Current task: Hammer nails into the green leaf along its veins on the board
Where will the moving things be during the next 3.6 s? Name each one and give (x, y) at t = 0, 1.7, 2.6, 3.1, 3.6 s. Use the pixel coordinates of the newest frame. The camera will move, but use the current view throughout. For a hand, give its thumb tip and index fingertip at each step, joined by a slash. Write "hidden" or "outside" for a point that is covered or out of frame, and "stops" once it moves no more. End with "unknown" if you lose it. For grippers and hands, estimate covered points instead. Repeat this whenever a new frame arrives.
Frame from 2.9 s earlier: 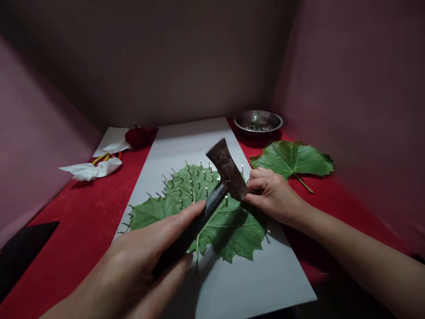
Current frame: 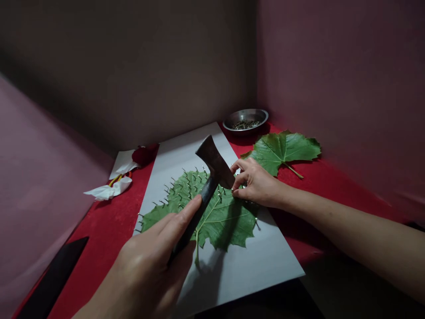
dark-handled hammer: (207, 192) (197, 187) (217, 201) (215, 198) (208, 195)
left hand: (188, 240)/(204, 201) (188, 241)/(200, 199) (193, 244)/(214, 206) (194, 239)/(212, 203) (190, 243)/(208, 204)

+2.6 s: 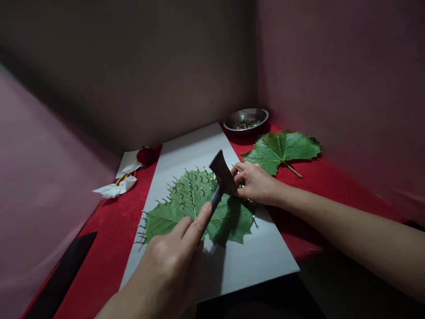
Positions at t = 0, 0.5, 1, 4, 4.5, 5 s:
dark-handled hammer: (214, 198) (212, 196) (206, 192) (115, 239) (115, 244) (118, 240)
small metal nail: hidden hidden (233, 192) (216, 196) stops
small metal nail: hidden hidden hidden hidden (245, 140) (231, 160)
left hand: (191, 238)/(211, 203) (192, 233)/(210, 200) (188, 237)/(205, 201) (121, 238)/(124, 225) stops
right hand: (234, 190)/(236, 194) (237, 191)/(236, 194) (236, 191)/(235, 193) (253, 108)/(246, 108) (243, 134)/(247, 128) (232, 161)/(237, 155)

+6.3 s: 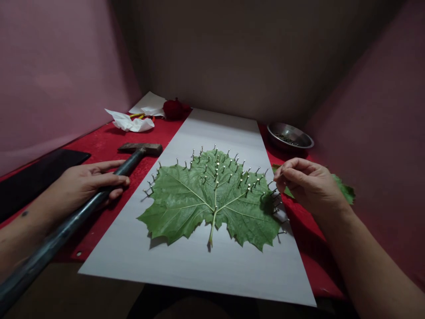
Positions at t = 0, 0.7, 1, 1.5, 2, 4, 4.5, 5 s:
dark-handled hammer: (122, 173) (121, 174) (121, 174) (122, 173) (123, 174) (192, 186) (229, 195) (231, 191)
small metal nail: (271, 182) (245, 190) (245, 191) (243, 192) (243, 194) (242, 192) hidden hidden
left hand: (131, 180)/(133, 167) (133, 180)/(136, 168) (132, 180)/(132, 165) (131, 181)/(133, 165) (132, 182)/(131, 163) (171, 231)/(193, 187) (200, 229)/(234, 197) (198, 233)/(233, 197)
right hand: (282, 171)/(284, 172) (248, 189)/(245, 191) (246, 190)/(244, 192) (246, 190)/(244, 193) (245, 192)/(244, 195) (241, 192)/(244, 196) (242, 191)/(244, 196) (244, 195)/(246, 199)

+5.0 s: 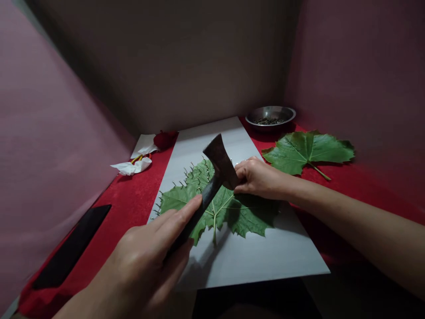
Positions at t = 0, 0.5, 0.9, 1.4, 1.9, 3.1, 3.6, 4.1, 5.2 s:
dark-handled hammer: (206, 195) (211, 198) (211, 196) (196, 201) (190, 201) (205, 190) (203, 183) (213, 194) (213, 196)
left hand: (189, 239)/(205, 200) (188, 239)/(208, 202) (190, 240)/(209, 203) (177, 245)/(194, 206) (172, 240)/(189, 201) (185, 234)/(206, 196) (189, 229)/(206, 190) (191, 231)/(213, 195) (194, 232)/(214, 198)
right hand: (236, 191)/(238, 194) (234, 189)/(240, 194) (236, 189)/(240, 193) (240, 186)/(237, 183) (234, 216)/(232, 198) (223, 219)/(230, 199) (223, 220)/(230, 199) (222, 221)/(231, 201) (223, 222)/(232, 204)

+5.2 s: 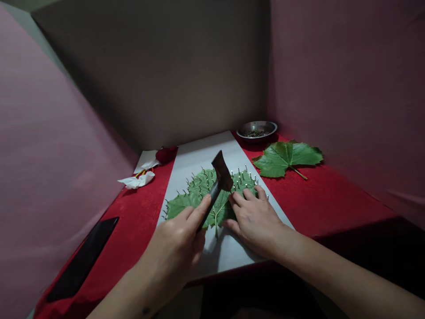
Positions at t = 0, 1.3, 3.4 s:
dark-handled hammer: (213, 195) (202, 197) (143, 217)
left hand: (200, 224)/(214, 196) (190, 231)/(199, 199) (150, 214)/(147, 206)

